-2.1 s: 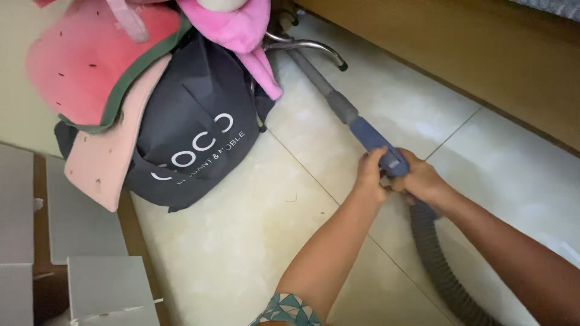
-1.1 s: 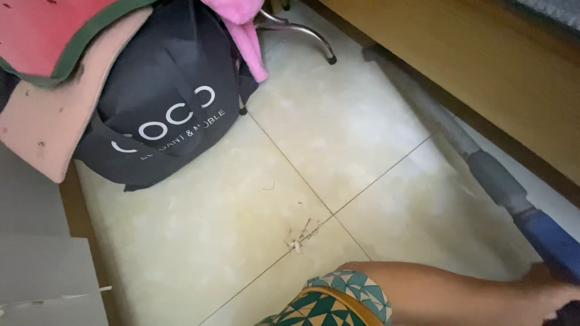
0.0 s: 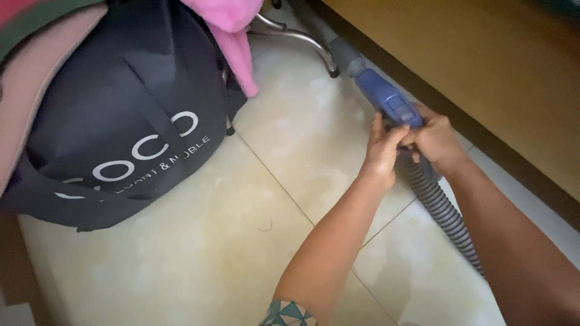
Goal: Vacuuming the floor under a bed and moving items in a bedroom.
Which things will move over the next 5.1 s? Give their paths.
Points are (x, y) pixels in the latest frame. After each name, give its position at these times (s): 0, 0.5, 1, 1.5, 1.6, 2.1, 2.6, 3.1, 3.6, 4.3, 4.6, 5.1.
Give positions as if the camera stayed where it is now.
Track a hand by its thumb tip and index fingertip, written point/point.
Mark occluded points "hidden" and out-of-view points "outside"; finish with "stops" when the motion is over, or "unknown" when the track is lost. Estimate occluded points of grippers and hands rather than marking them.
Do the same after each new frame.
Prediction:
vacuum wand with blue handle and gray hose: (394, 104) (399, 100) (408, 117) (389, 84) (399, 84) (413, 136) (405, 138) (398, 140) (399, 144) (416, 140) (427, 123) (421, 108)
left hand: (406, 127)/(390, 107) (411, 119)/(405, 105) (424, 136)/(414, 121) (395, 123)/(394, 115) (395, 125)/(395, 118) (430, 143)/(414, 139) (424, 160)/(395, 154) (411, 157)/(407, 155) (413, 162)/(405, 158) (431, 158)/(419, 154) (446, 136)/(429, 134) (446, 122)/(427, 120)
right hand: (402, 138)/(397, 114) (405, 132)/(403, 119) (418, 151)/(412, 126) (392, 115)/(400, 85) (401, 118)/(405, 90) (415, 176)/(417, 150) (405, 161)/(409, 145) (388, 167)/(399, 141) (392, 171)/(400, 148) (420, 161)/(415, 151) (428, 143)/(424, 133) (427, 128)/(419, 125)

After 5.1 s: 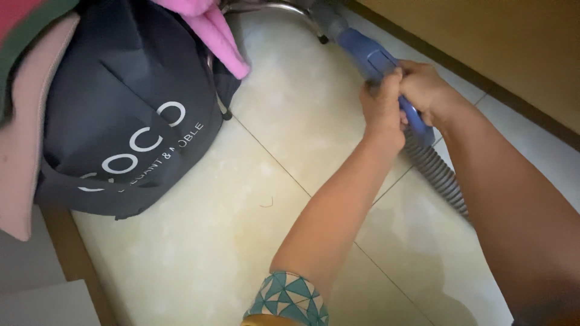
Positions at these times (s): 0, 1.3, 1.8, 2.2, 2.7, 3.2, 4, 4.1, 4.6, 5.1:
vacuum wand with blue handle and gray hose: (376, 62) (435, 133) (424, 79) (384, 57) (381, 68) (384, 68) (366, 48) (375, 54) (465, 124) (391, 88)
left hand: (399, 70)/(389, 73) (476, 157)/(411, 146) (451, 107)/(410, 98) (398, 76)/(388, 75) (403, 84)/(388, 76) (409, 79)/(385, 73) (390, 58)/(384, 60) (401, 63)/(390, 64) (511, 149)/(450, 135) (420, 104)/(396, 92)
right hand: (385, 81)/(379, 80) (451, 154)/(438, 143) (439, 108)/(434, 104) (391, 81)/(391, 68) (393, 86)/(388, 79) (397, 84)/(391, 75) (381, 66)/(375, 62) (392, 72)/(388, 67) (484, 159)/(475, 130) (404, 110)/(397, 92)

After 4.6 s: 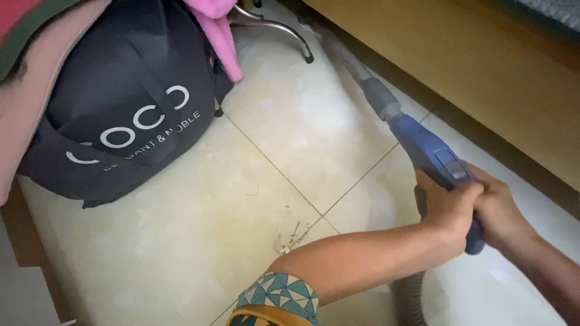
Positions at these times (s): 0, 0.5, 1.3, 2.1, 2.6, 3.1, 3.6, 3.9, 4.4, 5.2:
vacuum wand with blue handle and gray hose: (438, 158) (378, 119) (338, 81) (372, 67) (411, 91) (444, 125) (463, 145) (457, 142) (464, 135) (458, 121)
left hand: (474, 182)/(424, 167) (403, 136)/(381, 123) (356, 86)/(345, 86) (386, 74)/(373, 80) (433, 101)/(414, 100) (476, 142)/(448, 133) (497, 166)/(471, 156) (494, 161)/(465, 151) (512, 162)/(475, 146) (524, 155)/(508, 146)
right hand: (451, 190)/(445, 165) (389, 140)/(383, 124) (347, 96)/(348, 91) (379, 86)/(377, 76) (423, 114)/(417, 100) (457, 151)/(451, 128) (473, 174)/(468, 151) (467, 174)/(462, 144) (477, 165)/(466, 137) (495, 149)/(496, 141)

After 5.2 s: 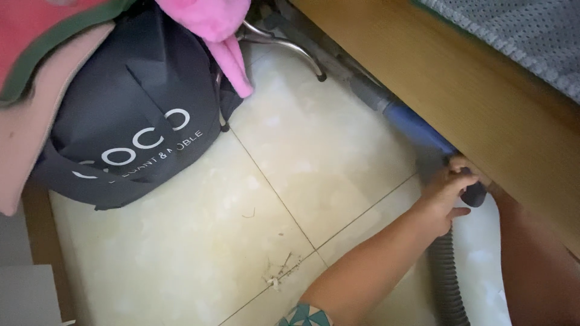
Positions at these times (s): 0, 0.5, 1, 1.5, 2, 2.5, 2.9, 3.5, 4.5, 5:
vacuum wand with blue handle and gray hose: (426, 138) (410, 148) (351, 129) (341, 107) (340, 106) (343, 99) (342, 104) (351, 129) (356, 107) (355, 112)
left hand: (476, 177)/(467, 167) (458, 180)/(428, 174) (380, 153)/(361, 152) (364, 141)/(348, 134) (362, 138)/(337, 133) (357, 135)/(333, 129) (362, 141)/(342, 128) (380, 164)/(347, 155) (380, 149)/(358, 129) (373, 151)/(358, 134)
right hand: (462, 168)/(465, 160) (412, 178)/(417, 163) (354, 157)/(360, 134) (346, 135)/(346, 117) (340, 130)/(345, 115) (340, 123)/(350, 106) (339, 128)/(346, 112) (352, 158)/(359, 136) (353, 133)/(371, 102) (347, 138)/(369, 110)

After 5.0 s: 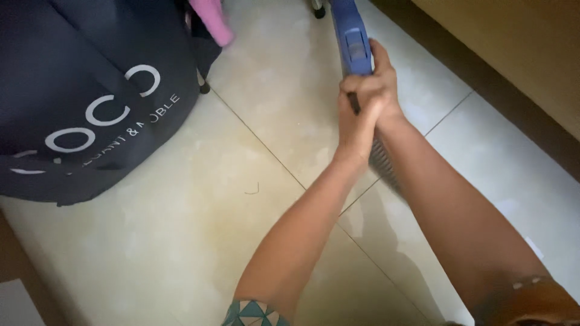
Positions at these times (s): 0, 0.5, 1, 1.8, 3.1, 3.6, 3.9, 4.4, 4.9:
vacuum wand with blue handle and gray hose: (353, 47) (379, 81) (378, 85) (352, 28) (389, 68) (366, 50) (363, 45) (349, 30) (345, 18)
left hand: (385, 95)/(358, 76) (433, 128)/(395, 117) (433, 128)/(386, 121) (387, 70)/(360, 64) (426, 118)/(387, 105) (409, 84)/(374, 83) (404, 86)/(375, 77) (382, 67)/(361, 63) (375, 55)/(354, 56)
right hand: (345, 84)/(368, 42) (376, 124)/(385, 85) (380, 128)/(383, 88) (348, 64)/(358, 31) (383, 108)/(395, 77) (368, 83)/(370, 57) (363, 83)/(368, 54) (349, 69)/(357, 37) (343, 55)/(351, 23)

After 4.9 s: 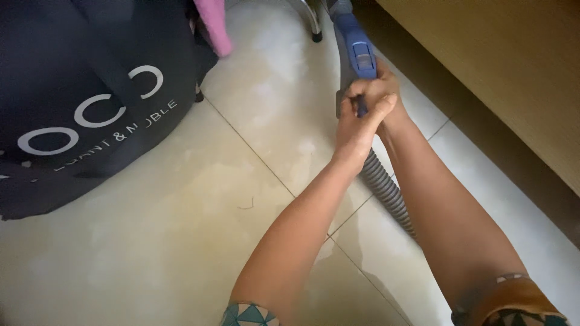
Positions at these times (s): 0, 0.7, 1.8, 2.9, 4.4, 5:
vacuum wand with blue handle and gray hose: (360, 54) (360, 56) (396, 136) (423, 163) (366, 182) (388, 216)
left hand: (391, 99)/(360, 92) (398, 100)/(358, 91) (454, 203)/(409, 174) (443, 217)/(414, 189) (366, 233)/(348, 207) (381, 266)/(362, 238)
right hand: (351, 90)/(361, 60) (352, 92)/(356, 68) (396, 177)/(396, 145) (410, 186)/(423, 174) (342, 215)/(365, 179) (365, 246)/(382, 214)

